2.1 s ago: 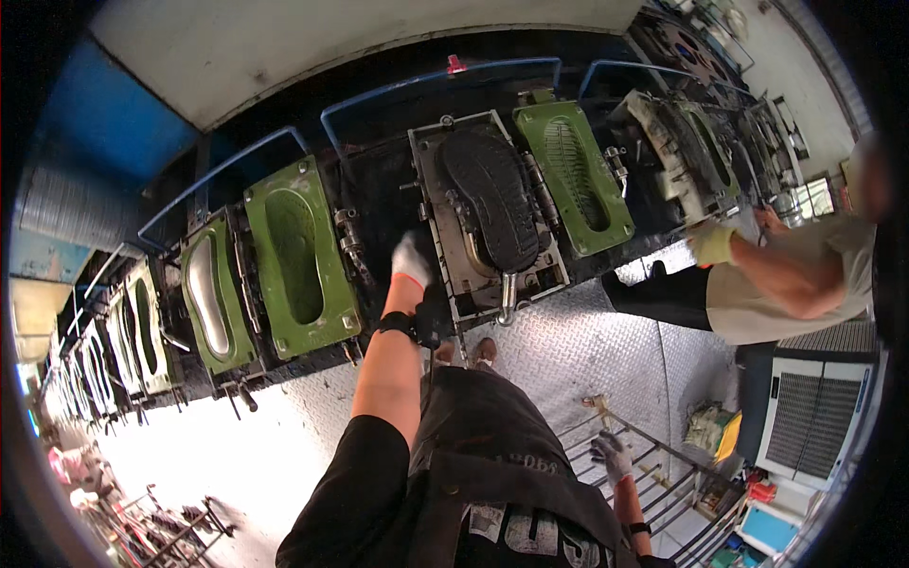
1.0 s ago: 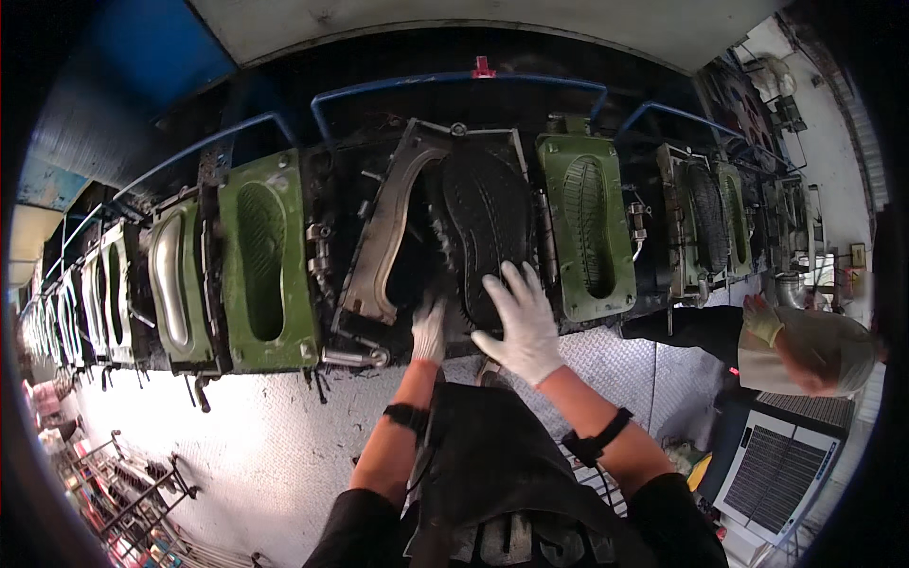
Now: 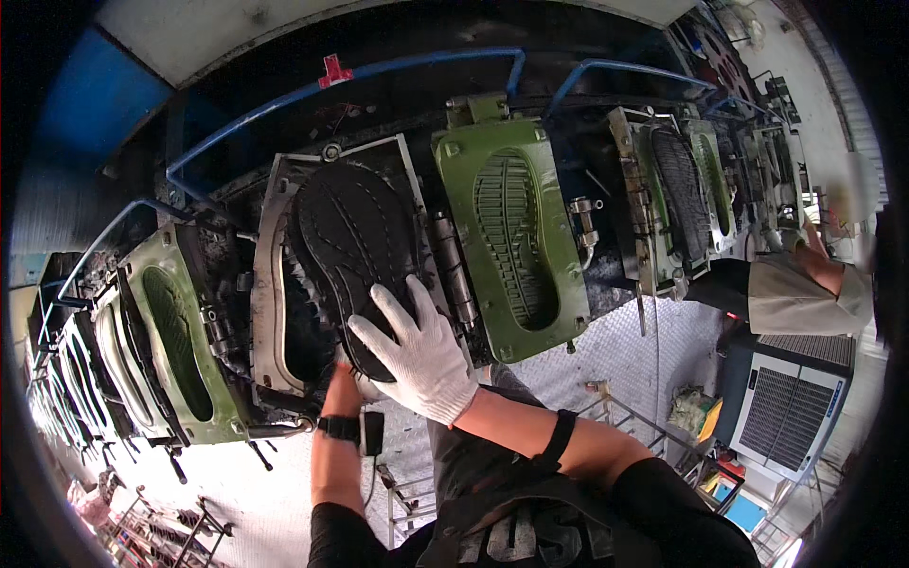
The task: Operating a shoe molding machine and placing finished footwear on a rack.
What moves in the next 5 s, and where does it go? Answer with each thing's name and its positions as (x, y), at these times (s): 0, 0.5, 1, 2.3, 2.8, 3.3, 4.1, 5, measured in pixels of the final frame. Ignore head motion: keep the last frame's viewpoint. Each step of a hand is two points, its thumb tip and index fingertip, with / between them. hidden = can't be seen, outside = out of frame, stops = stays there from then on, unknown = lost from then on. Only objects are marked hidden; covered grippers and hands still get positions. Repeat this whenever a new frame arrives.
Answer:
brown sandal with black sole: (355, 263) (468, 81) (673, 184) (729, 207) (729, 207) (729, 207) (757, 227) (814, 416)
brown sandal with black sole: (679, 192) (679, 192) hidden (676, 186) (720, 166) (735, 210) (752, 268) (804, 436)
silver metal shoe last: hidden hidden (354, 295) (649, 231) (649, 231) (649, 231) hidden hidden
silver metal shoe last: hidden hidden hidden hidden (596, 278) (596, 207) hidden (623, 195)
right hand: (377, 375)/(358, 321) (579, 108)/(566, 86) (739, 252)/(724, 239) (672, 264)/(679, 226) (729, 217)/(727, 184) (745, 254)/(737, 236) (733, 316)/(726, 303) (727, 394)/(722, 390)

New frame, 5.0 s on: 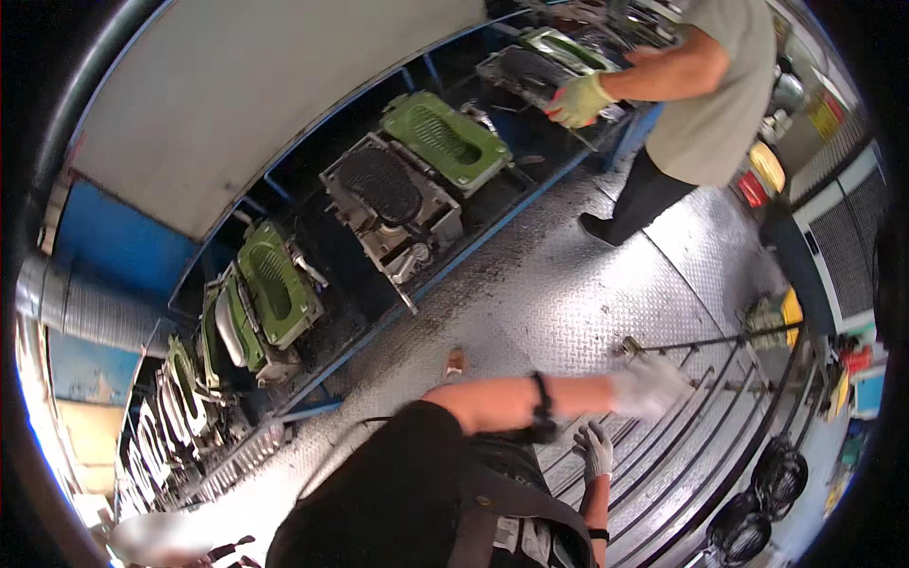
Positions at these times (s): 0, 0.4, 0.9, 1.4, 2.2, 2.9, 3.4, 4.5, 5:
brown sandal with black sole: (381, 185) (381, 185) (381, 185) (386, 177) (446, 109) (619, 92) (611, 95) stops
brown sandal with black sole: (537, 71) (537, 71) (537, 71) (537, 71) (537, 71) (537, 71) (537, 71) (559, 69) (571, 46)
silver metal shoe last: hidden hidden hidden hidden (400, 213) (405, 181) stops
hinged metal mold frame: (355, 220) (354, 221) (342, 235) (342, 235) (342, 235) (342, 235) (342, 235) hidden hidden
left hand: (659, 420)/(663, 422) (391, 326)/(390, 329) (398, 271)/(391, 274) (403, 227)/(417, 219) (384, 251)/(400, 248) (533, 239)/(539, 249) (531, 211)/(528, 204) (545, 169)/(550, 164) (557, 190)/(564, 182)
right hand: (596, 443)/(595, 437) (544, 337)/(545, 329) (417, 230)/(422, 202) (414, 237)/(403, 199) (482, 142)/(475, 137) (639, 113)/(627, 114) (622, 118)/(616, 108) (574, 128)/(559, 103) (576, 77)/(564, 59)

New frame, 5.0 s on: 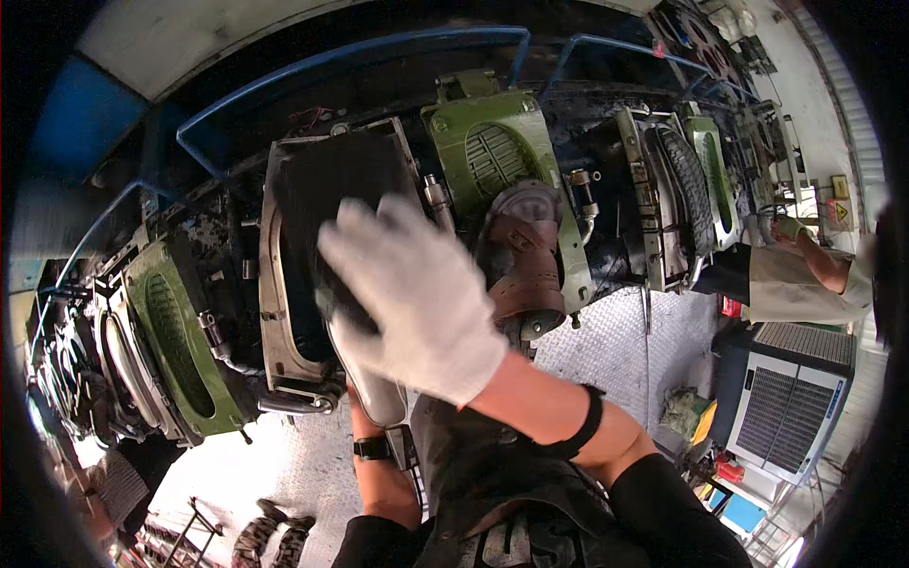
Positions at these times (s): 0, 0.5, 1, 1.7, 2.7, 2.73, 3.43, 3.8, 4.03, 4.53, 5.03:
brown sandal with black sole: (521, 263) (521, 263) (530, 247) (792, 465) hidden hidden hidden hidden hidden hidden hidden
brown sandal with black sole: (348, 227) (619, 252) (591, 284) (760, 494) hidden hidden hidden hidden hidden hidden hidden
brown sandal with black sole: (682, 192) (682, 192) (682, 192) (682, 192) (682, 192) (682, 192) (682, 192) (631, 155) (630, 147) (634, 116) (706, 93)
silver metal shoe last: (369, 372) (368, 252) (692, 269) (692, 269) (692, 269) (692, 269) (692, 269) (692, 269) (692, 269) hidden hidden
hinged metal mold frame: (646, 206) (646, 206) (646, 206) hidden (636, 189) (625, 188) (549, 146) stops
left hand: (357, 359)/(378, 344) (351, 302)/(360, 297) (530, 313)/(496, 314) (775, 471)/(777, 460) (618, 328)/(610, 323) (599, 330)/(591, 325) (546, 231)/(539, 227) (580, 179)/(565, 175) unknown
right hand: (374, 295)/(370, 209) (626, 335)/(607, 300) (544, 368)/(547, 342) (658, 453)/(655, 442) (696, 349)/(691, 337) (693, 340)/(688, 327) (632, 229)/(645, 183) (641, 232)/(651, 187) (635, 226)/(642, 177) (635, 189)/(639, 144) (750, 129)/(732, 111)

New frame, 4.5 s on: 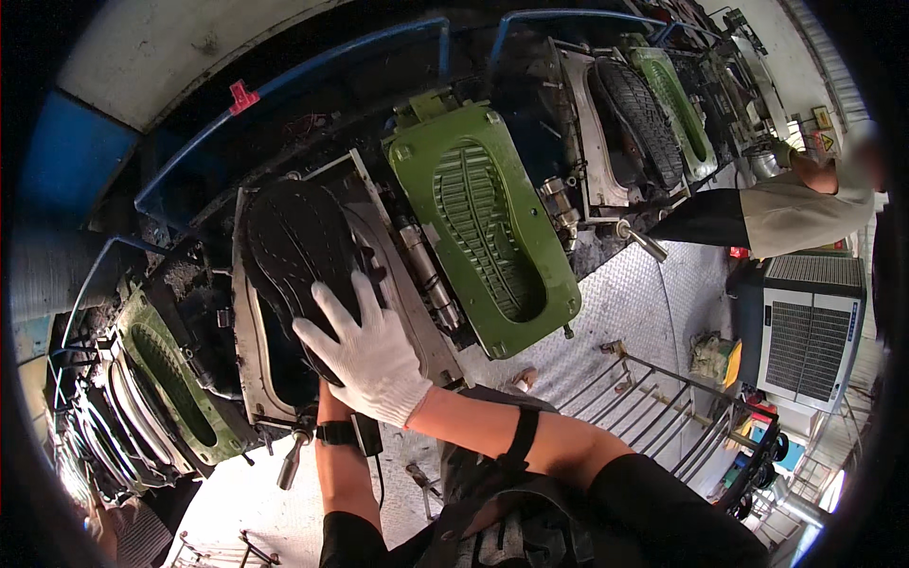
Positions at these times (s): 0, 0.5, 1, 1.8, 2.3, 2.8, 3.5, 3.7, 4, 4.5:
brown sandal with black sole: (303, 263) (487, 113) (695, 134) (690, 137) (690, 137) (690, 137) (673, 118) (676, 123) (792, 230) (820, 374)
brown sandal with black sole: (639, 125) (639, 125) (639, 125) (644, 113) (634, 98) (736, 75) (690, 146) (685, 158) (792, 270) (816, 394)
silver metal shoe last: hidden hidden hidden hidden hidden (573, 191) (561, 135) stops
right hand: (337, 367)/(307, 318) (573, 168)/(517, 134) (727, 177)/(707, 162) (639, 195)/(640, 152) (630, 161)/(624, 127) (755, 119)/(748, 102) (687, 197)/(677, 196) (697, 209)/(680, 199) (692, 283)/(690, 271) (689, 380)/(686, 374)

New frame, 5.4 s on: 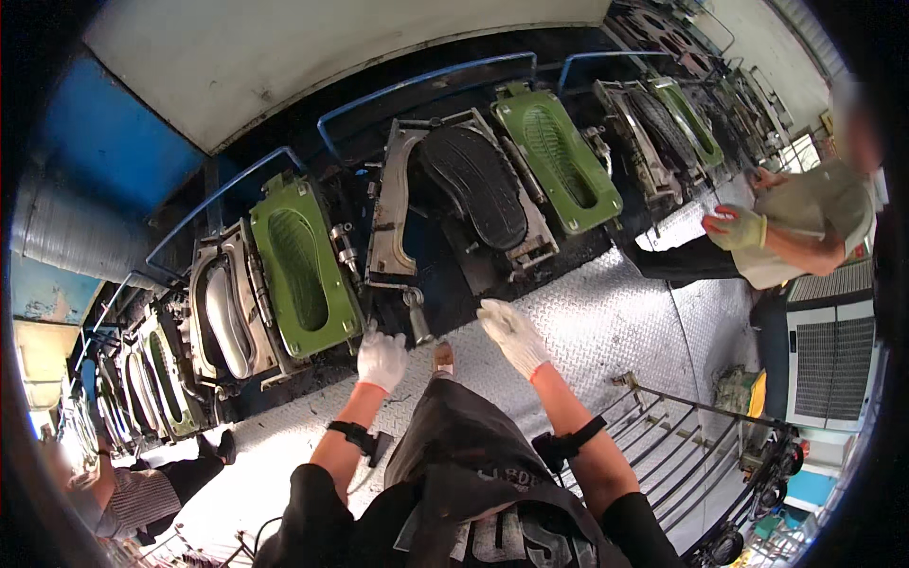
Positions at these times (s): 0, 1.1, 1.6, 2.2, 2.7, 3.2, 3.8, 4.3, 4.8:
brown sandal with black sole: (474, 185) (460, 155) (491, 81) (699, 122) (696, 137) (696, 137) (696, 137) (696, 137) (709, 133)
brown sandal with black sole: (663, 131) (663, 131) (663, 131) (663, 131) (663, 131) (650, 127) (658, 104) (707, 155) (702, 162)
silver metal shoe last: hidden hidden hidden hidden hidden hidden (591, 250) (611, 158) (602, 148)
right hand: (484, 322)/(486, 307) (460, 232)/(464, 179) (509, 112)/(511, 89) (721, 152)/(699, 137) (721, 186)/(714, 185) (664, 180)/(660, 147) (668, 140)/(666, 115) (712, 186)/(705, 181) (702, 208)/(693, 207)

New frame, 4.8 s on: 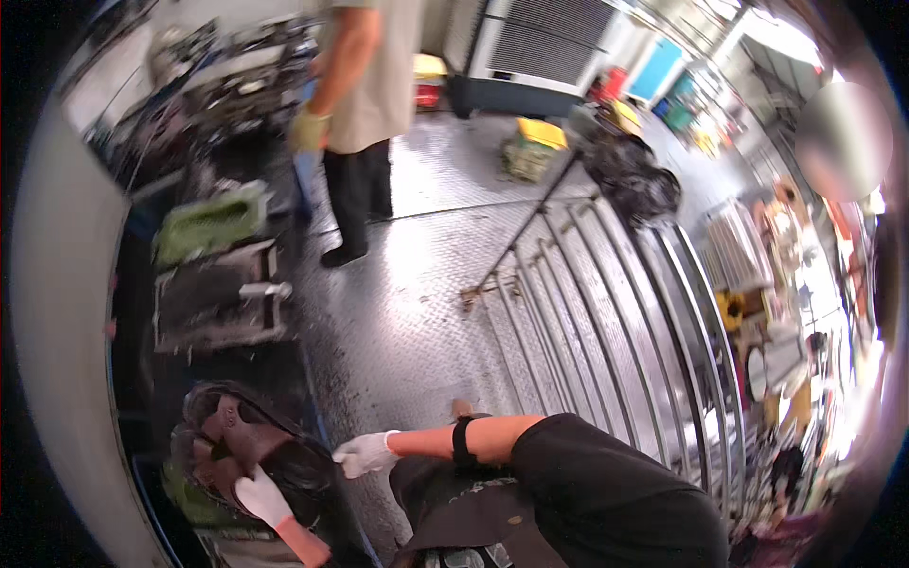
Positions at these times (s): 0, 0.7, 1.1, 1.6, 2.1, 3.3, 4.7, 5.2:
brown sandal with black sole: (216, 461) (658, 260) hidden hidden hidden hidden hidden hidden
brown sandal with black sole: (263, 440) (677, 307) hidden hidden hidden hidden hidden hidden
brown sandal with black sole: (213, 291) (213, 291) (213, 291) (213, 291) (213, 291) (121, 298) (222, 168) (243, 117)
silver metal shoe last: (272, 560) outside outside outside outside outside hidden hidden
silver metal shoe last: hidden hidden hidden hidden hidden (262, 370) (186, 331) (186, 331)
hinged metal mold frame: (213, 331) (213, 331) (213, 331) (189, 417) stops
left hand: (250, 462)/(248, 473) (663, 288)/(665, 280) (355, 338)/(350, 340) (298, 443)/(300, 448) (238, 388)/(241, 395) (284, 412)/(286, 395) (269, 207)/(274, 202) (269, 221)/(272, 219)
right hand: (342, 473)/(336, 465) (476, 348)/(471, 339) (402, 345)/(398, 341) (268, 339)/(260, 326) (233, 354)/(201, 329) (146, 297)/(142, 284) (262, 161)/(261, 166) (261, 114)/(263, 118)

